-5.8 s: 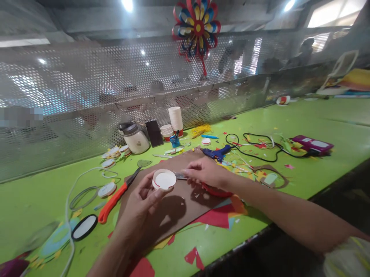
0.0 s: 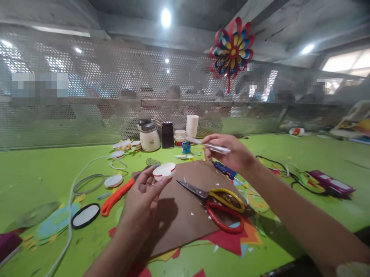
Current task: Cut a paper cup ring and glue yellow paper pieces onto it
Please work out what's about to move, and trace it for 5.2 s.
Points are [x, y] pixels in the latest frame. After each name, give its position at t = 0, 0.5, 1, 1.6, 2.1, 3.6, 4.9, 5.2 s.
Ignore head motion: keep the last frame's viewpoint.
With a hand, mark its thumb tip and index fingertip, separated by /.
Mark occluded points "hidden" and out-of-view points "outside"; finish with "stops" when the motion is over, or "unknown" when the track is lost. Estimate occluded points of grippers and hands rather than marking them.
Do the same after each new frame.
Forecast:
cut white paper cup base with red stripe: [164, 171] [178, 179] [185, 185] [188, 187] [190, 190] [194, 195] stops
white pen: [208, 145] [224, 159] [221, 161] [220, 163] [219, 163] [212, 164] [218, 160] [215, 164]
left hand: [167, 176]/[157, 167] [182, 183]/[175, 175] [188, 186]/[180, 177] [190, 190]/[183, 176] [194, 193]/[185, 177] [198, 198]/[189, 179] stops
right hand: [209, 142]/[199, 143] [219, 162]/[217, 160] [209, 163]/[213, 163] [204, 166]/[205, 170] [201, 169]/[203, 173] [199, 167]/[199, 174] [204, 161]/[205, 170] [199, 167]/[203, 176]

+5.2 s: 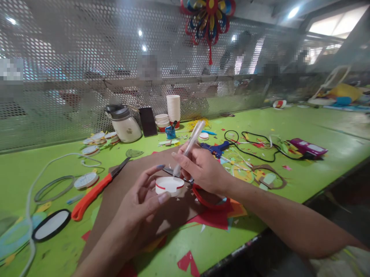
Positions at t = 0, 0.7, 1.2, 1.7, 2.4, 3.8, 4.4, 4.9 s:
white pen: [188, 148] [187, 150] [193, 145] [196, 142] [190, 148] [186, 152] [186, 152] [190, 147]
left hand: [171, 191]/[164, 167] [171, 189]/[164, 168] [170, 187]/[161, 166] [168, 187]/[162, 167] [173, 186]/[164, 168] [178, 191]/[170, 168] [179, 190]/[171, 169] [176, 189]/[166, 165]
right hand: [172, 154]/[180, 164] [172, 158]/[181, 172] [177, 157]/[178, 159] [180, 149]/[183, 155] [175, 154]/[178, 162] [170, 160]/[176, 168] [169, 159]/[177, 169] [172, 156]/[176, 163]

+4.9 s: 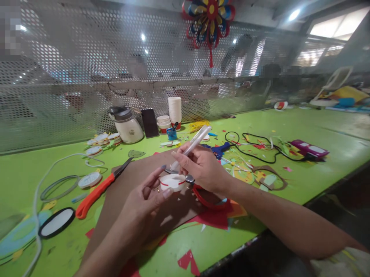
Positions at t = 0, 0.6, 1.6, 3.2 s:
cut white paper cup base with red stripe: [172, 182] [174, 184] [164, 177] [158, 175]
left hand: [176, 188]/[167, 165] [178, 188]/[169, 165] [167, 184]/[161, 165] [159, 188]/[145, 154]
right hand: [173, 156]/[176, 163] [171, 160]/[176, 170] [181, 155]/[180, 157] [171, 171]/[169, 179]

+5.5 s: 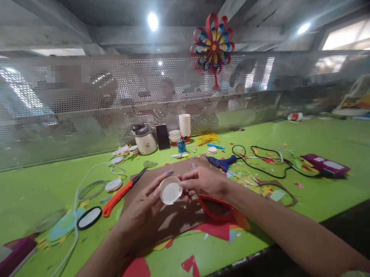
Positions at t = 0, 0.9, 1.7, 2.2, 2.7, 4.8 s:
cut white paper cup base with red stripe: [171, 191] [154, 182] [153, 178] [155, 179] [156, 181] [156, 183]
scissors with red and yellow handles: [206, 200] [201, 194] [213, 187] [207, 207] hidden [206, 213]
left hand: [163, 187]/[172, 174] [151, 190]/[154, 171] [144, 175]/[152, 171] [150, 180]/[154, 169] [153, 180]/[156, 171] [154, 184]/[156, 173]
right hand: [176, 187]/[174, 190] [213, 207]/[196, 190] [216, 204]/[207, 198] [202, 218]/[196, 215] unknown

